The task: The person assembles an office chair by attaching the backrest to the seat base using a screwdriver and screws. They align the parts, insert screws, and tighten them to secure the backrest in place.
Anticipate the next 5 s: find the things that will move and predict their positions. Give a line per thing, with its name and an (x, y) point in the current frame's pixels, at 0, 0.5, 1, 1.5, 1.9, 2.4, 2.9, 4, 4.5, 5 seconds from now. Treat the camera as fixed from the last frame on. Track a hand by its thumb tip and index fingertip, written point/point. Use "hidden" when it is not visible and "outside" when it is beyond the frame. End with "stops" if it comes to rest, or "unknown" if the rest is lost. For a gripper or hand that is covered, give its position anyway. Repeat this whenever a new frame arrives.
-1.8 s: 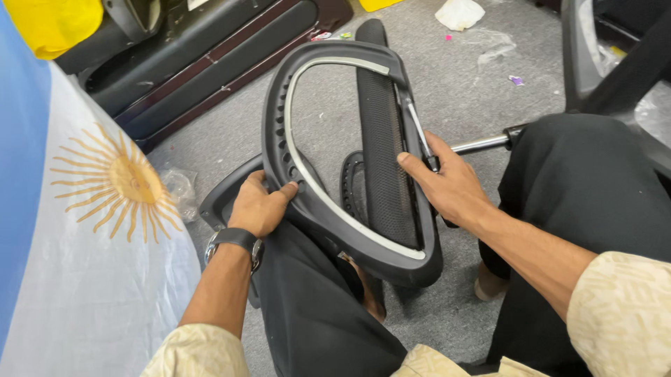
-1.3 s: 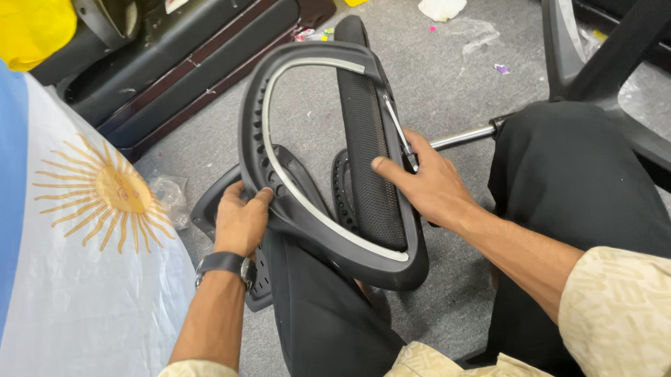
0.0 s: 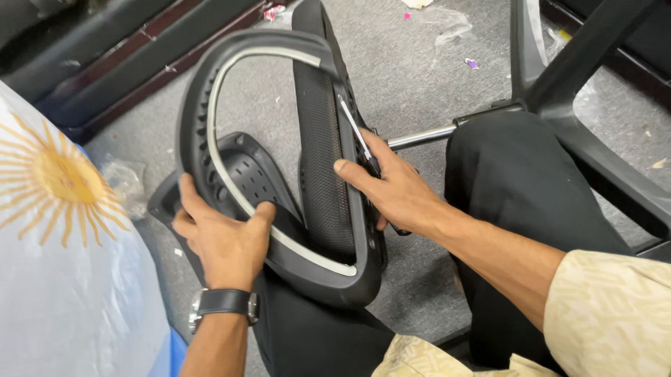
black loop armrest with silver trim: (281, 168) (280, 168) (289, 160) (289, 174) (259, 183) stops
black-handled Phillips screwdriver: (369, 159) (372, 163) (380, 151) (385, 159) (379, 170) stops
left hand: (270, 208)/(178, 176) (304, 176)/(257, 146) (374, 221)/(300, 174) (365, 315)/(319, 207) (358, 316)/(309, 212) (362, 316)/(307, 211) (354, 322)/(303, 209) (362, 312)/(283, 205) (368, 275)/(278, 217) (356, 150)/(279, 129)
right hand: (342, 169)/(357, 132) (343, 165)/(357, 132) (353, 151)/(365, 137) (356, 159)/(355, 164) (345, 178)/(357, 157) (346, 179)/(350, 157) (344, 187)/(353, 162) (344, 187)/(357, 164) (339, 189)/(353, 163) (340, 190)/(351, 166)

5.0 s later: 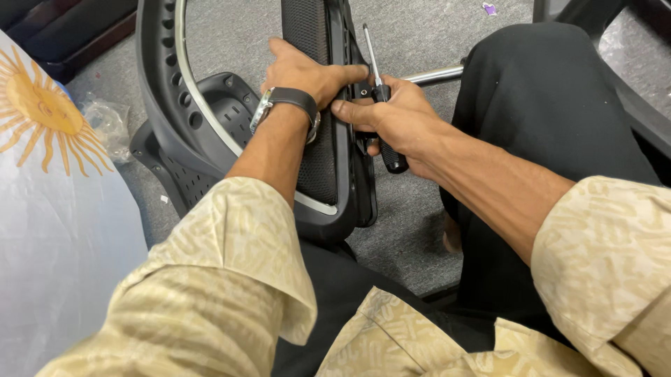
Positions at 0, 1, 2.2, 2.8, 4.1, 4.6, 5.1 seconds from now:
black loop armrest with silver trim: (250, 103) (249, 109) (248, 90) (244, 76) stops
black-handled Phillips screwdriver: (383, 101) (385, 101) (531, 136) outside outside outside outside
left hand: (361, 74)/(280, 47) (371, 86)/(290, 46) (351, 91)/(272, 45) (352, 78)/(277, 46) (335, 83)/(262, 50) stops
right hand: (340, 110)/(354, 92) (342, 114)/(372, 73) (491, 131)/(486, 111) outside outside outside outside

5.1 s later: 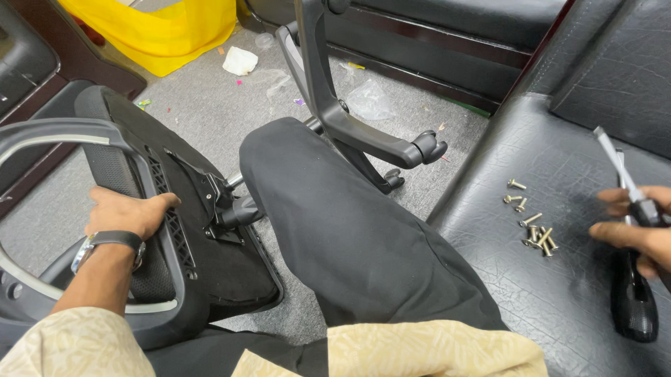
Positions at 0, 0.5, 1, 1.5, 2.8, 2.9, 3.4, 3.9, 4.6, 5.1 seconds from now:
black loop armrest with silver trim: (84, 230) (83, 228) (80, 230) (80, 234) (75, 236) (76, 239) (77, 242) (90, 239) (99, 226) (99, 227)
black-handled Phillips screwdriver: (644, 209) (562, 216) (579, 203) (547, 203) (451, 179) (398, 178) (275, 192) (246, 234) (250, 255) (246, 252)
silver screw: hidden hidden hidden hidden (401, 199) (349, 201) (238, 216) (207, 254) (207, 274) (204, 273)
left hand: (176, 201)/(100, 199) (176, 201)/(99, 197) (177, 201)/(104, 199) (176, 203)/(101, 200) (181, 202)/(103, 197) (181, 204)/(102, 197) (180, 208)/(99, 196) (182, 202)/(105, 189) (190, 197)/(117, 181) (190, 198)/(113, 182)
right hand: (590, 235)/(605, 201) (509, 242)/(548, 190) (543, 210)/(552, 200) (505, 220)/(536, 223) (414, 196)/(416, 189) (361, 195)/(366, 189) (248, 207)/(253, 194) (218, 246)/(226, 232) (216, 266)/(226, 253) (209, 268)/(220, 256)

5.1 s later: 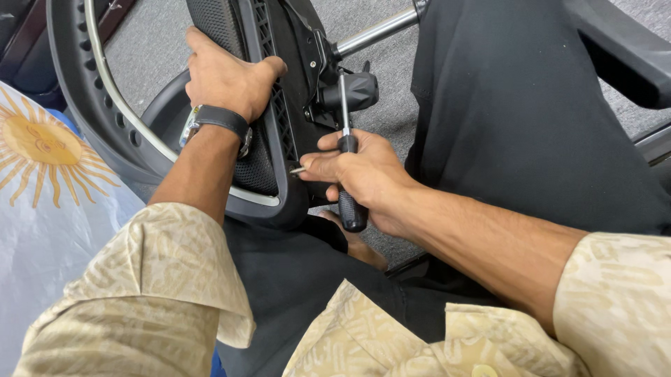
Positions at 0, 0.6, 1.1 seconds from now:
black loop armrest with silver trim: (178, 92) (170, 99) (170, 115)
black-handled Phillips screwdriver: (349, 153) (327, 166) (323, 169)
right hand: (306, 166)/(316, 152) (270, 181)/(301, 170) (272, 194)/(303, 169)

